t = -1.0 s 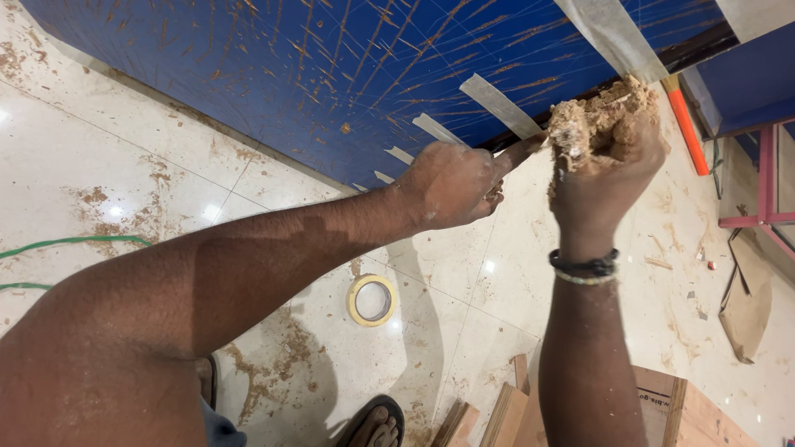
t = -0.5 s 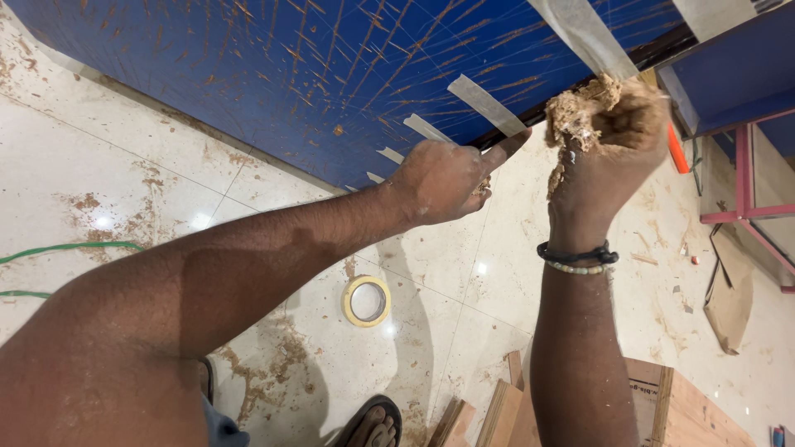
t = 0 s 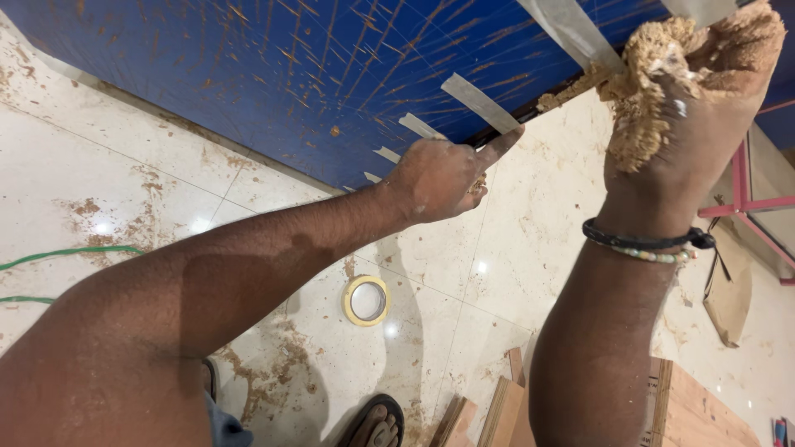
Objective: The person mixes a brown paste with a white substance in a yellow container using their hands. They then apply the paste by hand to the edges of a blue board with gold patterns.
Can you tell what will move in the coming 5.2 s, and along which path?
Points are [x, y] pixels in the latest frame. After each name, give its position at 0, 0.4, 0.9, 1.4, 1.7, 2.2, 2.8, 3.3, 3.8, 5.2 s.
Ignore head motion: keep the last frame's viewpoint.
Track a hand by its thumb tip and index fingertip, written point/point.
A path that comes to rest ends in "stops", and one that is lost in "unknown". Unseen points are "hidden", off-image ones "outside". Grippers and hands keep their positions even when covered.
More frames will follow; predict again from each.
lump of brown paste: [658, 84] [697, 79] [638, 98] [632, 133] [661, 157] [658, 100] [652, 96] [733, 63] [625, 71] [399, 240]
left hand: [481, 189]/[516, 120] [480, 192]/[511, 122] [475, 193]/[507, 126] [475, 192]/[482, 155] [470, 194]/[502, 129] [465, 193]/[498, 132] [468, 199]/[494, 131] [463, 199]/[488, 137] [452, 199]/[480, 142] [407, 218]/[402, 235]
right hand: [664, 52]/[717, 16] [666, 76]/[768, 58] [586, 117]/[621, 83] [690, 96]/[648, 68] [726, 116]/[690, 78] [707, 84]/[702, 40] [700, 73]/[697, 51] [718, 103]/outside [548, 102]/[625, 75] [388, 254]/[402, 201]

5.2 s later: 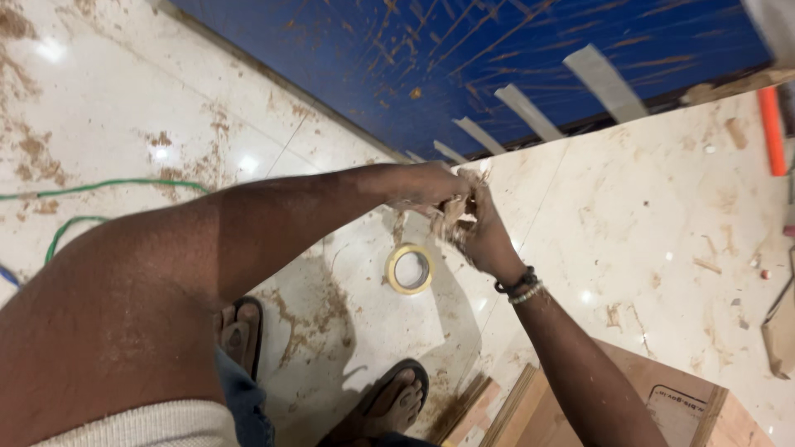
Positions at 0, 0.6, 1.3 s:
lump of brown paste: [455, 216] [459, 284] [475, 219]
left hand: [467, 194]/[457, 210] [451, 196]/[421, 195] [494, 203]/[464, 198]
right hand: [441, 229]/[464, 175] [491, 286]/[424, 266] [472, 222]/[464, 200]

